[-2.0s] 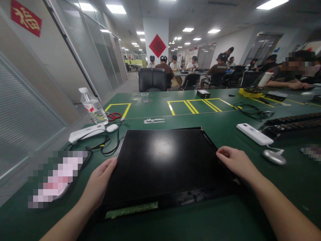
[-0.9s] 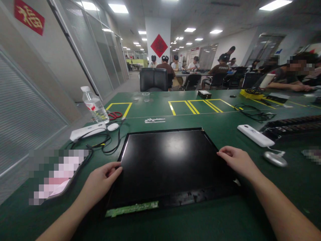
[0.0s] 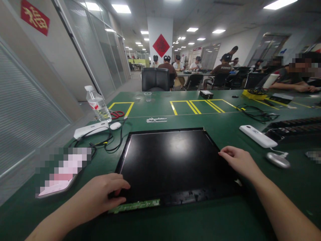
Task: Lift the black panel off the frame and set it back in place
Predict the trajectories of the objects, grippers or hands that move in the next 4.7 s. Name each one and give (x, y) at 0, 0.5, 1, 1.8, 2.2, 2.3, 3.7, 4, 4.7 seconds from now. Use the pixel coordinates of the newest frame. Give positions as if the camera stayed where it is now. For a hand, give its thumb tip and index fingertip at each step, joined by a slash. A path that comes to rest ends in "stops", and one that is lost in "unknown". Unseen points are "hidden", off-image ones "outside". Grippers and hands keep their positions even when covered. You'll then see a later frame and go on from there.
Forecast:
left hand: (123, 196)/(129, 192) (120, 195)/(130, 194) (123, 195)/(129, 195) (123, 195)/(125, 202) (126, 194)/(127, 196) (127, 183)/(127, 184) (119, 165)/(108, 175) (119, 160)/(107, 172) (124, 162)/(118, 160)

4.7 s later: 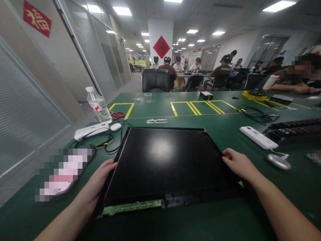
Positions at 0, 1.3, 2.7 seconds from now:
black flat panel: (170, 161) (169, 160) (189, 156)
left hand: (125, 163)/(118, 161) (118, 161)/(124, 154) (114, 162)/(127, 156)

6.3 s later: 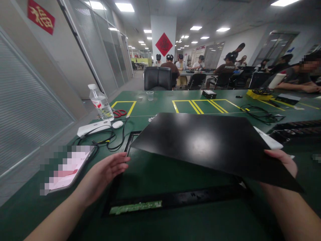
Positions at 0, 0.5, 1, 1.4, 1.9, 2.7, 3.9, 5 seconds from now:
black flat panel: (211, 144) (173, 156) (157, 157) (157, 155) (164, 158) (168, 159) (170, 159) (172, 160)
left hand: (118, 156)/(126, 155) (105, 158)/(105, 151) (95, 159)/(93, 149) (98, 159)/(95, 150) (110, 166)/(104, 153) (122, 168)/(116, 157) (124, 168)/(120, 158) (125, 168)/(122, 160)

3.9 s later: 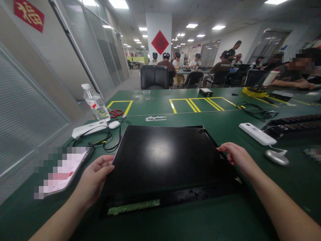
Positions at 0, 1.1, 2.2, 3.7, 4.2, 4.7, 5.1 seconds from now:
left hand: (120, 168)/(116, 158) (121, 168)/(118, 160) (124, 165)/(121, 153) (126, 169)/(125, 160) (125, 170)/(124, 161) (125, 172)/(124, 161) (126, 184)/(129, 163)
right hand: (223, 145)/(219, 149) (217, 152)/(218, 152) (218, 151)/(218, 153) stops

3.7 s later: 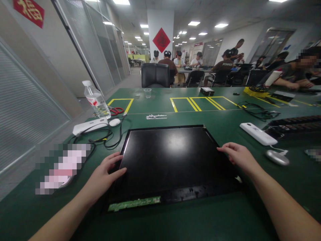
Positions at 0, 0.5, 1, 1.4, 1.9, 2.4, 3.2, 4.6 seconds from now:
left hand: (127, 166)/(126, 158) (125, 167)/(125, 158) (126, 169)/(125, 158) (126, 181)/(130, 160) (123, 193)/(138, 177) (123, 192)/(138, 178) (123, 192)/(139, 185) (122, 168)/(114, 175)
right hand: (218, 148)/(222, 151) (219, 147)/(221, 150) (219, 148)/(221, 151) (218, 148)/(221, 152) (219, 148)/(217, 148) (213, 154)/(207, 148) (214, 154)/(208, 150) (223, 152)/(219, 149)

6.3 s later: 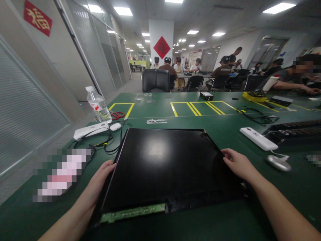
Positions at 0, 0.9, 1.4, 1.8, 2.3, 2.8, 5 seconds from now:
black flat panel: (169, 163) (169, 163) (169, 163) (167, 161) (168, 157) (176, 154) (250, 135)
left hand: (120, 163)/(119, 162) (125, 165)/(124, 160) (119, 160)/(124, 157) (120, 170)/(123, 154) (116, 168)/(119, 149) (108, 161)/(113, 148) (137, 191)/(144, 185)
right hand: (224, 157)/(220, 154) (224, 157)/(220, 154) (224, 158)/(220, 154) (221, 155)/(219, 150) (222, 148)/(220, 151) unknown

